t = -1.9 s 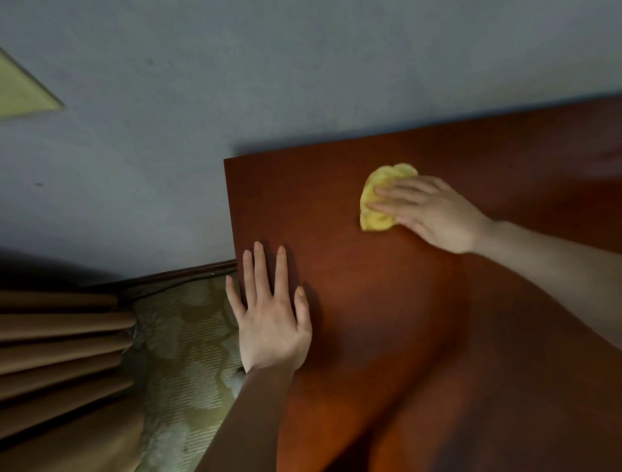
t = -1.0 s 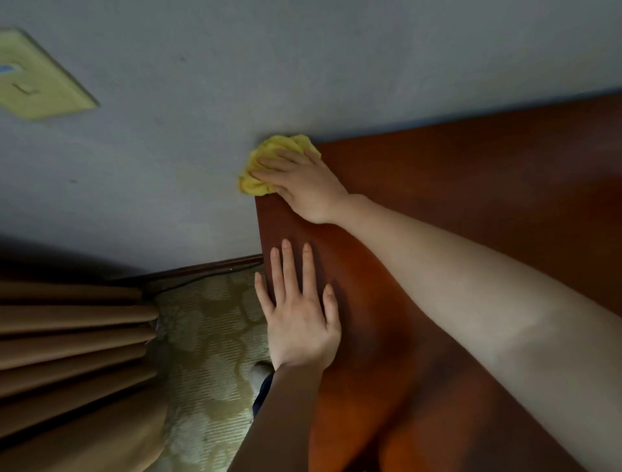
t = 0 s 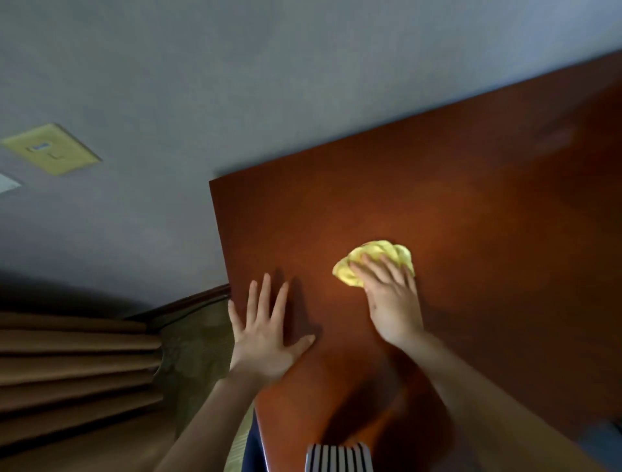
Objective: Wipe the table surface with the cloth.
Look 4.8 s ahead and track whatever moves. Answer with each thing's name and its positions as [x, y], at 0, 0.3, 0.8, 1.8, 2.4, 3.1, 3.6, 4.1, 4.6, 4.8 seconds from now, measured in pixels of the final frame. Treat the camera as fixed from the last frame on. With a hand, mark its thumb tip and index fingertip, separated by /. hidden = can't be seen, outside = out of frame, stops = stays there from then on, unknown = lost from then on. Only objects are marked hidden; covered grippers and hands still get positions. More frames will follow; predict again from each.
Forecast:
yellow cloth: [373, 262] [385, 356] [562, 375] outside [427, 337] [302, 403] [340, 404] [326, 257] [299, 324] [294, 366]
left hand: [314, 330]/[284, 276] [357, 417]/[329, 337] outside/[368, 355] [331, 427]/[370, 362] [279, 400]/[282, 303] [258, 400]/[276, 301] [256, 398]/[275, 302] [259, 395]/[274, 300] [262, 391]/[255, 303] [262, 393]/[281, 331]
right hand: [366, 289]/[349, 265] [385, 389]/[360, 367] [556, 401]/[538, 361] outside [418, 354]/[412, 321] [292, 447]/[280, 421] [365, 420]/[339, 419] [327, 277]/[311, 260] [293, 353]/[283, 331] [282, 393]/[275, 367]

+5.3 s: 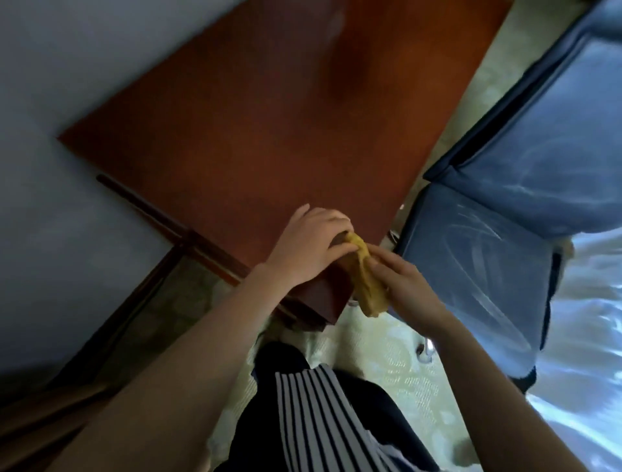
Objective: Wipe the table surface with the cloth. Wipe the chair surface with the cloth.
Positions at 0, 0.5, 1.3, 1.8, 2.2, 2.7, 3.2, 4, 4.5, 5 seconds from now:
yellow cloth: [365, 275] outside outside outside outside outside outside [500, 278] [497, 272] [503, 282]
black leather swivel chair: [496, 224] [496, 224] [496, 224] [496, 224] [496, 224] [496, 224] [496, 224] [496, 224] [491, 230] [496, 251]
left hand: [358, 240]/[352, 232] outside outside outside outside outside [591, 366]/[568, 346] [407, 283]/[396, 274] [423, 314]/[408, 307] [460, 350]/[450, 353]
right hand: [363, 259]/[352, 246] outside outside outside outside outside outside [494, 279]/[492, 273] [494, 277]/[483, 270] [501, 290]/[492, 279]

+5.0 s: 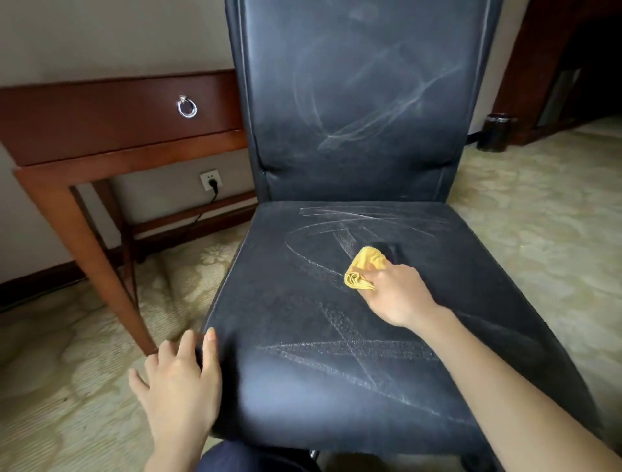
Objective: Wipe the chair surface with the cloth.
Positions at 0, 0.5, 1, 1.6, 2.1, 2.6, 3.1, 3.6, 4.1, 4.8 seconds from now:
yellow cloth: [366, 269] [317, 365] [481, 315] [467, 270] [352, 372] [536, 342] [478, 286] [318, 255] [271, 369] [242, 288]
black leather swivel chair: [355, 214] [339, 216] [338, 221] [325, 223] [330, 230] [334, 233] [333, 234] [336, 228] [334, 240] [334, 238]
left hand: [206, 340]/[202, 357] [270, 345]/[269, 325] [272, 348]/[261, 333] [294, 357]/[278, 337] [256, 346]/[246, 330] [241, 333]/[231, 321] [243, 333]/[236, 320] [255, 361]/[230, 317] outside/[207, 359] [237, 470]/[219, 347]
right hand: [357, 279]/[351, 266] [300, 437]/[294, 398] [472, 336]/[467, 303] [447, 278]/[448, 260] [346, 414]/[325, 367] [523, 365]/[537, 332] [458, 292]/[466, 272] [303, 272]/[303, 253] [283, 408]/[247, 381] [247, 301]/[234, 288]

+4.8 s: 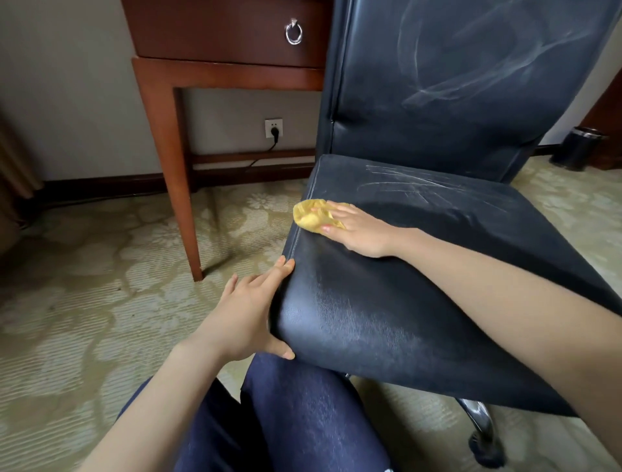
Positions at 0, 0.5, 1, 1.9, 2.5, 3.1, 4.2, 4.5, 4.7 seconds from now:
yellow cloth: [317, 215] [300, 226] [374, 365] [282, 323] [370, 246] [363, 228] [294, 218] [312, 292] [378, 337]
left hand: [293, 361]/[293, 256] [297, 347]/[256, 246] [292, 341]/[254, 272] [216, 325]/[252, 276] [275, 279]/[261, 259] [280, 279]/[264, 255] [259, 266]/[256, 247] [264, 274]/[255, 251] [265, 280]/[249, 251]
right hand: [321, 227]/[307, 215] [297, 241]/[288, 225] [403, 393]/[353, 370] [299, 348]/[275, 335] [378, 263]/[361, 238] [363, 247]/[351, 219] [287, 231]/[279, 221] [323, 324]/[290, 295] [403, 386]/[357, 339]

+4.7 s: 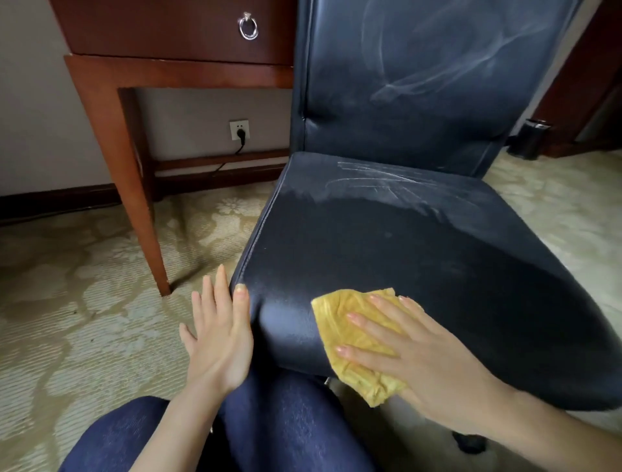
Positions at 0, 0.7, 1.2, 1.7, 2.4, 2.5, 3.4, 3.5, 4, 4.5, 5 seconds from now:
yellow cloth: [360, 341] [415, 216] [375, 325] [505, 286] [498, 306] [473, 338] [566, 272] [583, 274] [498, 313] [343, 412] [524, 272]
black leather swivel chair: [394, 180] [408, 173] [429, 173] [429, 175] [454, 196] [463, 199] [464, 221] [462, 220] stops
left hand: [234, 291]/[217, 260] [325, 283]/[299, 251] [287, 249]/[271, 215] [422, 293]/[392, 285] [371, 286]/[357, 238] [378, 284]/[360, 238] [341, 271]/[338, 236] [342, 271]/[339, 236] [345, 268]/[338, 236] [338, 265]/[335, 235] [336, 266]/[337, 236]
right hand: [389, 389]/[338, 346] [406, 226]/[402, 210] [392, 362]/[359, 333] [518, 308]/[487, 281] [500, 328]/[477, 294] [479, 370]/[449, 334] [563, 281]/[574, 266] [575, 276]/[595, 269] [484, 327]/[503, 297] [339, 415]/[321, 403] [533, 284]/[525, 262]

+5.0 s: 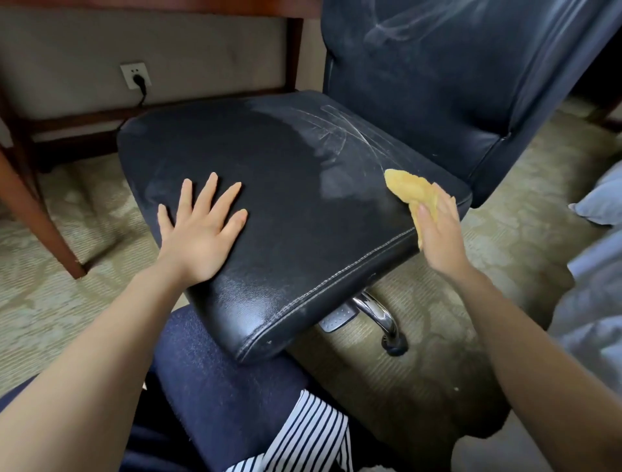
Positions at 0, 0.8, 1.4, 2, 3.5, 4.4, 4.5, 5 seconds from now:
yellow cloth: [414, 194] [309, 181] [415, 183] [415, 161] [401, 194] [384, 204] [379, 220] [432, 172]
black leather swivel chair: [355, 151] [366, 144] [367, 143] [372, 140] [362, 148] [361, 136] stops
left hand: [240, 210]/[239, 180] [242, 211]/[239, 180] [240, 212]/[238, 182] [243, 211]/[241, 182] [240, 211]/[237, 183] [268, 223]/[262, 190] [265, 221]/[260, 188] [257, 223]/[254, 188]
right hand: [420, 202]/[416, 185] [307, 196]/[299, 186] [417, 196]/[413, 184] [408, 166]/[408, 160] [408, 204]/[397, 190] [388, 215]/[381, 222] [383, 236]/[364, 227] [436, 181]/[429, 168]

